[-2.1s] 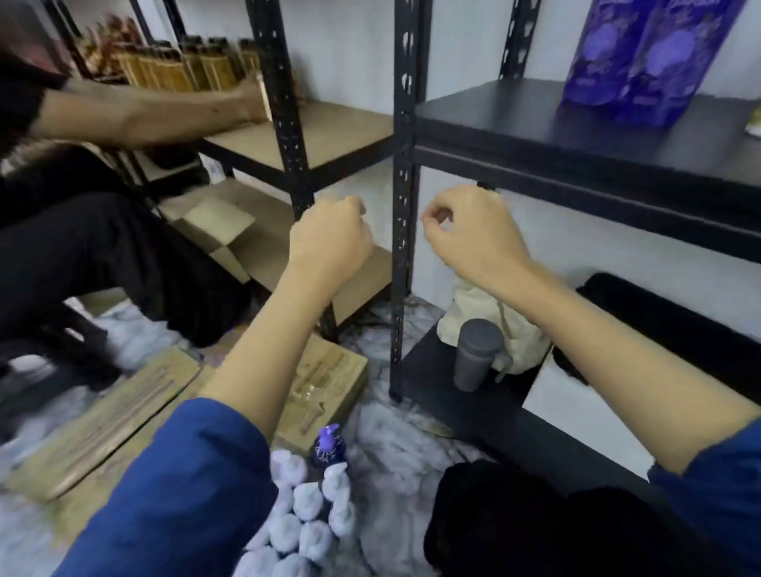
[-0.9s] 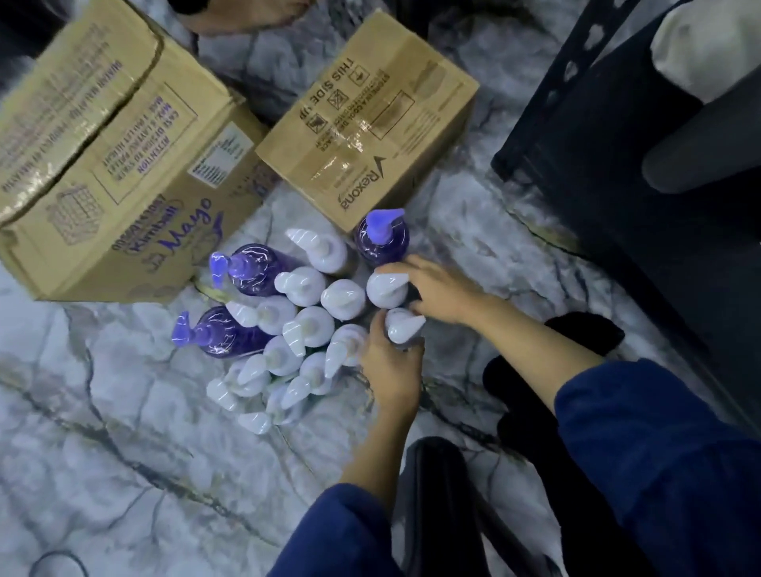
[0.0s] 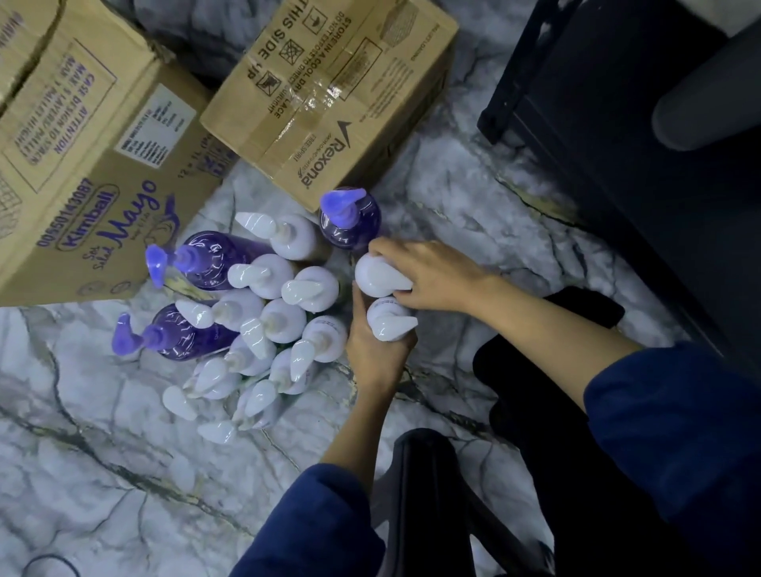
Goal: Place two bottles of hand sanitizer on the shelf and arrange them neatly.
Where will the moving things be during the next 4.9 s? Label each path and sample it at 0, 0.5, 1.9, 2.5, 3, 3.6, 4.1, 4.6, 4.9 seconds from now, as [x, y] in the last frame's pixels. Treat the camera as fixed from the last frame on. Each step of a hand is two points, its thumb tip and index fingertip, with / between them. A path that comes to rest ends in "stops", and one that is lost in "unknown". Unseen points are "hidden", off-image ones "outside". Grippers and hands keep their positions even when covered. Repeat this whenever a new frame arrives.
white pump bottle with blue label: [388, 320] [428, 289] hidden hidden hidden hidden hidden hidden hidden
white pump bottle with yellow label: [378, 275] [429, 241] [543, 63] hidden hidden hidden hidden hidden hidden
left hand: [410, 330]/[381, 277] [446, 306]/[423, 253] [468, 138]/[358, 85] unknown
right hand: [401, 285]/[378, 255] [442, 254]/[422, 218] [500, 69]/outside unknown

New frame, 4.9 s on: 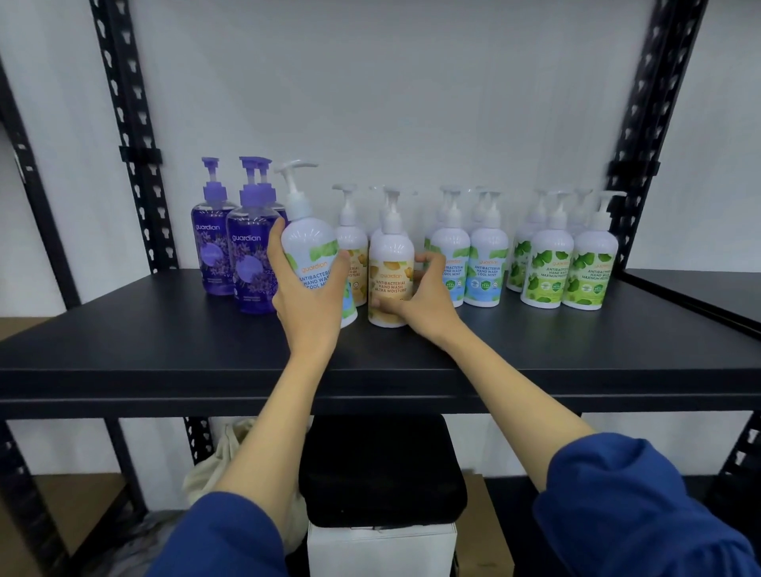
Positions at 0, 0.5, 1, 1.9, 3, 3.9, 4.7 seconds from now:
white pump bottle with blue label: [315, 259] [316, 260] [316, 261] [458, 254] [489, 274] [503, 272] [504, 273]
left hand: [342, 252]/[279, 219] [344, 253]/[283, 218] [342, 253]/[283, 220] [484, 254]/[435, 210] [512, 301]/[473, 235] [509, 298]/[488, 235] [515, 301]/[489, 237]
right hand: [375, 301]/[412, 258] [369, 306]/[409, 250] [371, 303]/[413, 249] [511, 323]/[522, 324] [514, 327]/[514, 312] stops

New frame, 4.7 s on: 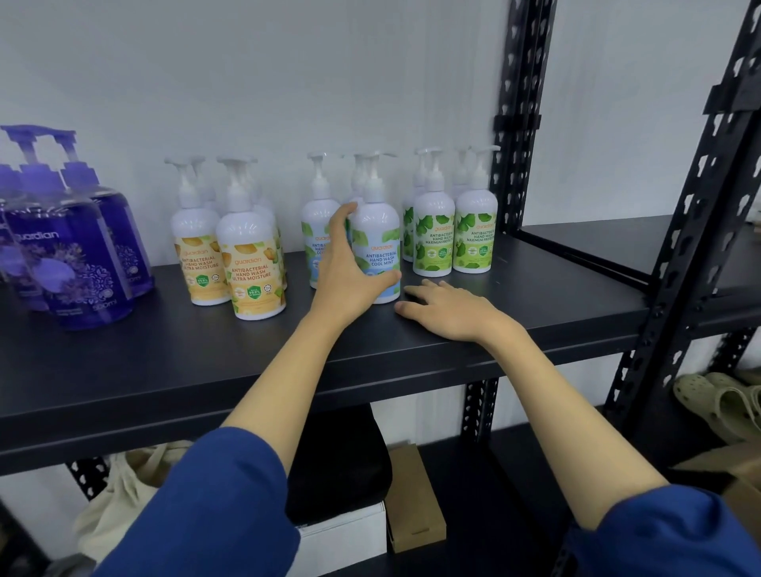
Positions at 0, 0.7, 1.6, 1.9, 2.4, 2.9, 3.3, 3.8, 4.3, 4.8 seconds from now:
left hand: [394, 275]/[358, 206] [395, 273]/[364, 202] [388, 273]/[360, 200] [369, 279]/[354, 232] [118, 326]/[116, 308] outside outside outside outside outside
right hand: [394, 301]/[398, 288] [392, 300]/[398, 286] [393, 300]/[399, 286] [398, 301]/[405, 296] [244, 305]/[260, 306] outside outside outside outside outside

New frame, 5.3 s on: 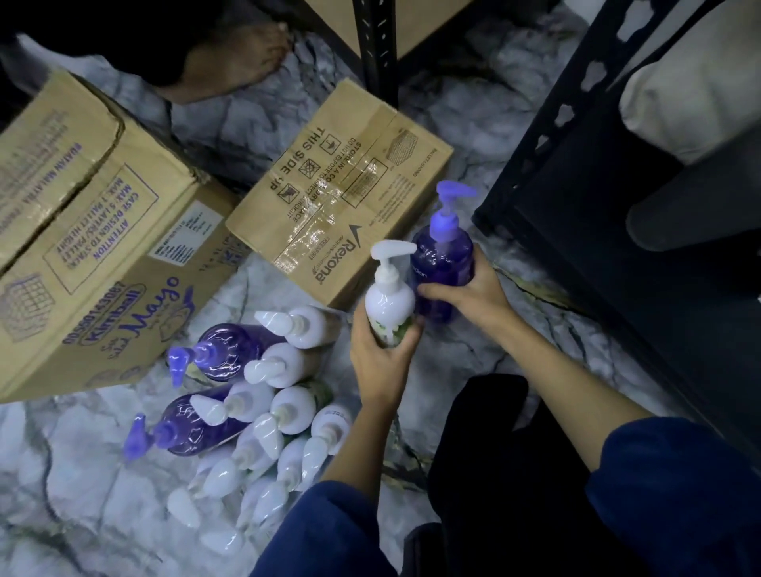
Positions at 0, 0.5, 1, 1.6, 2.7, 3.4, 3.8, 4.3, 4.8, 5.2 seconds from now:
purple pump bottle: [442, 264] [482, 147] hidden hidden hidden hidden hidden hidden hidden hidden
white pump bottle with green label: [390, 307] [331, 196] hidden hidden hidden hidden hidden hidden hidden hidden
left hand: [420, 320]/[384, 291] [387, 200]/[278, 129] unknown
right hand: [419, 293]/[442, 246] [435, 135]/[499, 30] unknown

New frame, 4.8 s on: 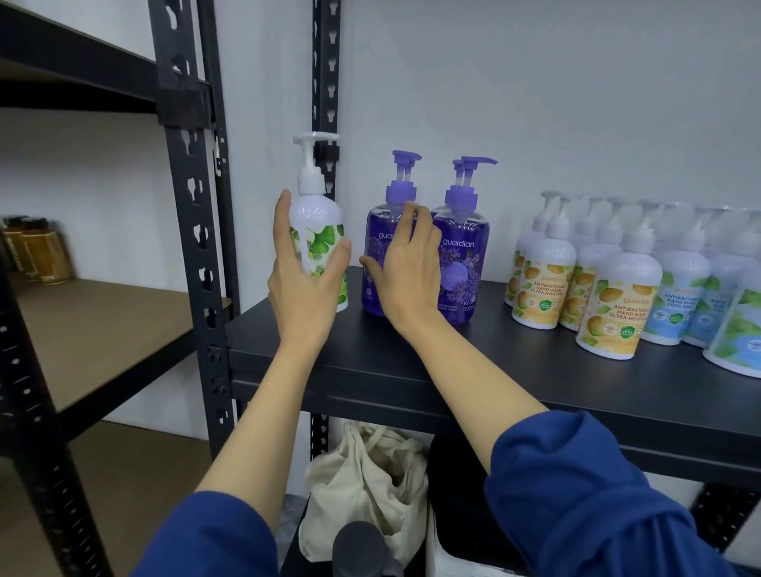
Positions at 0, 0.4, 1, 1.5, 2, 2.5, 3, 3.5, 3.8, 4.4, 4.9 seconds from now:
purple pump bottle: [394, 255] [394, 256] [379, 261] stops
white pump bottle with green label: [316, 246] [319, 246] [516, 261] outside outside outside outside outside outside outside outside
left hand: [342, 242]/[285, 193] [343, 243]/[289, 194] [521, 258]/[461, 202] outside outside outside outside outside outside outside outside
right hand: [367, 253]/[413, 202] [370, 252]/[414, 202] [648, 297]/[645, 324] outside outside outside stops

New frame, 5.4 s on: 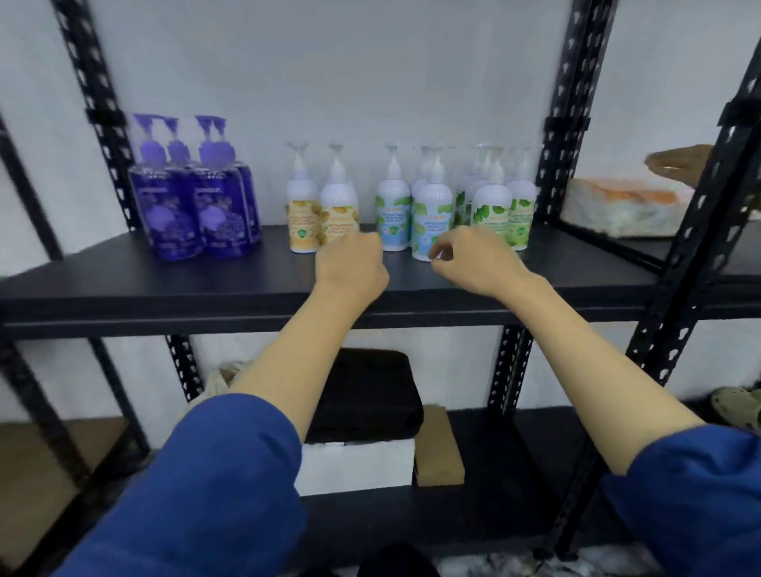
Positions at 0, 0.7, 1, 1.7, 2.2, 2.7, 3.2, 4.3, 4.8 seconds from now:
white pump bottle with blue label: hidden outside outside outside outside outside outside outside [252, 206]
white pump bottle with blue label: hidden outside outside outside outside outside outside [86, 275] [347, 195]
left hand: [371, 255]/[368, 246] outside outside outside outside outside outside [3, 309]/outside [281, 204]/[211, 162]
right hand: [436, 258]/[431, 256] outside outside outside outside outside outside [56, 278]/[109, 216] [321, 191]/[363, 148]

